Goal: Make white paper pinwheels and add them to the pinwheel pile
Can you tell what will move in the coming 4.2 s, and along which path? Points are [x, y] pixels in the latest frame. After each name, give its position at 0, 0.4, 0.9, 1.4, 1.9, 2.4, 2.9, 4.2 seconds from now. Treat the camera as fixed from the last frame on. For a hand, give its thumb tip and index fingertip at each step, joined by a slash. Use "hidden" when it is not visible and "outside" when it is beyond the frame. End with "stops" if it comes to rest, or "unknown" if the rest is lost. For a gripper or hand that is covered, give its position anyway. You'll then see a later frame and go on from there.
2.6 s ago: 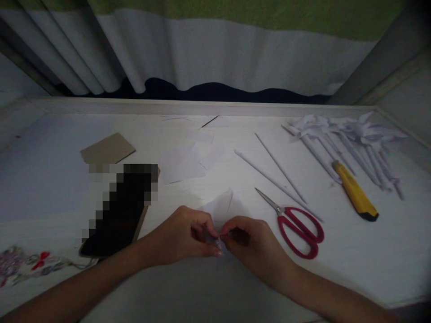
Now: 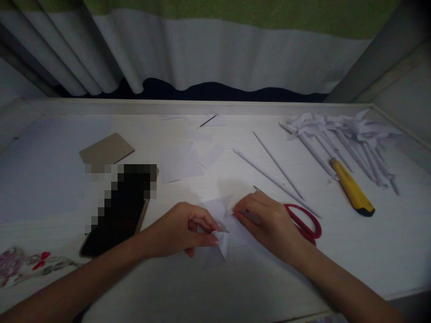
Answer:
white paper pinwheel: [223, 231] [223, 233] [225, 240] [225, 242] [225, 241] [223, 237] [223, 237] [220, 233]
left hand: [219, 245]/[217, 237] [220, 255]/[216, 236] [220, 252]/[217, 238] [218, 253]/[217, 241] [219, 259]/[218, 242] [219, 254]/[215, 235] [221, 255]/[219, 236] [219, 235]/[218, 241]
right hand: [239, 214]/[235, 216] [236, 225]/[228, 227] [236, 231]/[223, 231] [240, 237]/[227, 226] [231, 238]/[223, 228] [229, 239]/[222, 230] [229, 240]/[223, 233] [223, 245]/[221, 242]

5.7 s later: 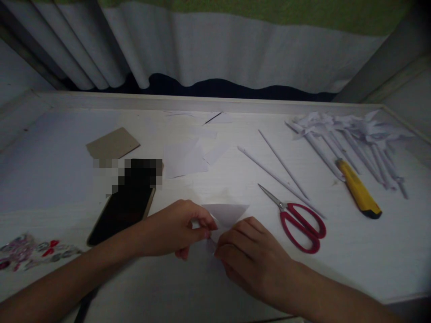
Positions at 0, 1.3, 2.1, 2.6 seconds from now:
white paper pinwheel: [220, 229] [208, 255] [212, 251] [215, 255]
left hand: [211, 233]/[215, 239] [210, 244]/[217, 249] [213, 246]/[217, 240] [215, 242]/[219, 242]
right hand: [223, 257]/[219, 257] [220, 298]/[214, 297] [232, 273]/[216, 276] [231, 263]/[220, 265]

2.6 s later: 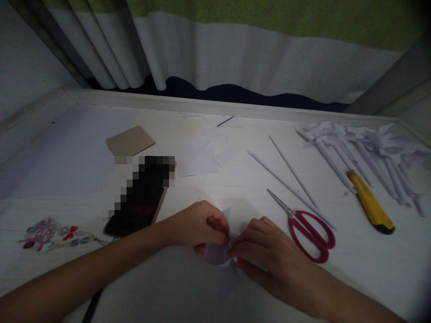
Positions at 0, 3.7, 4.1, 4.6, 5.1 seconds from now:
white paper pinwheel: [224, 254] [228, 239] [224, 246] [230, 243] [231, 235]
right hand: [240, 263]/[230, 264] [230, 250]/[223, 249] [231, 248]/[223, 252] [232, 252]/[238, 235] [238, 248]/[236, 218]

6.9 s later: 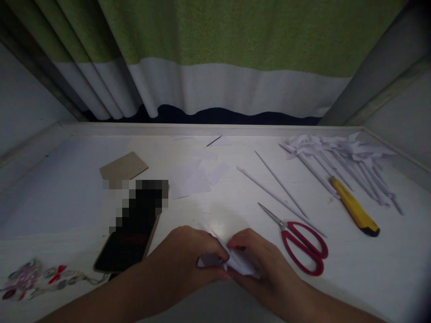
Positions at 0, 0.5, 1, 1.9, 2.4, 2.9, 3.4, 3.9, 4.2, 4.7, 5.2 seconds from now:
white paper pinwheel: [230, 258] [229, 257] [230, 258] [223, 256] [227, 258] [227, 266] [227, 266] [224, 263] [224, 255] [228, 250] [229, 248]
left hand: [228, 280]/[230, 268] [230, 280]/[227, 267] [231, 283]/[226, 272] [219, 285]/[219, 273] [220, 290]/[224, 270] [220, 295]/[228, 283] [219, 295]/[226, 279] [218, 290]/[227, 279] [219, 280]/[228, 277] [222, 272]/[230, 269] [224, 272]/[231, 266]
right hand: [235, 274]/[230, 255] [236, 275]/[231, 256] [237, 273]/[232, 255] [249, 267]/[238, 221] [239, 246]/[231, 231] [235, 249]/[231, 237] [237, 245]/[226, 239] [237, 256]/[224, 254] [232, 252]/[226, 245] [238, 248]/[233, 240] [239, 249]/[237, 243]

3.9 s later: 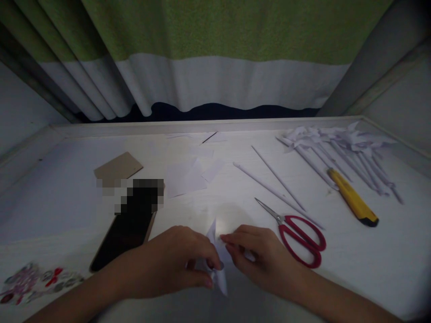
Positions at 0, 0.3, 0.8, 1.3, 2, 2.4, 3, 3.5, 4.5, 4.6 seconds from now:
white paper pinwheel: [220, 260] [219, 252] [223, 246] [223, 245] [224, 244] [224, 250] [226, 243] [227, 244] [219, 253] [217, 252]
left hand: [213, 287]/[222, 275] [213, 277]/[223, 273] [217, 269]/[226, 266] [219, 269]/[226, 263] [220, 272]/[226, 265] [221, 271]/[220, 253] [232, 269]/[229, 240] [236, 276]/[234, 244] [223, 245]/[221, 248] [223, 246]/[220, 249]
right hand: [232, 252]/[219, 251] [227, 249]/[221, 242] [233, 244]/[228, 237] [234, 246]/[232, 240] [235, 248]/[230, 243] [238, 248]/[234, 242] [241, 244]/[242, 237] [241, 239]/[240, 234] [237, 256]/[220, 248] [237, 257]/[218, 249]

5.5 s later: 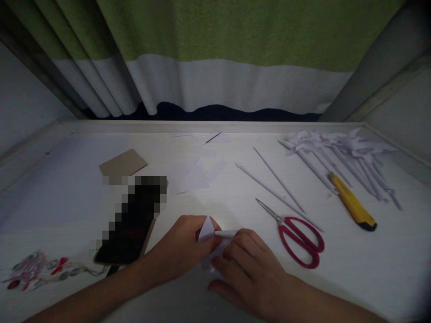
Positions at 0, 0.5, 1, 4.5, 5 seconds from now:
white paper pinwheel: [214, 244] [210, 236] [210, 222] hidden [265, 268]
left hand: [216, 240]/[218, 246] [212, 234]/[222, 218] [213, 224]/[215, 217] unknown
right hand: [212, 288]/[215, 266] [209, 266]/[206, 258] [220, 238]/[218, 236] unknown

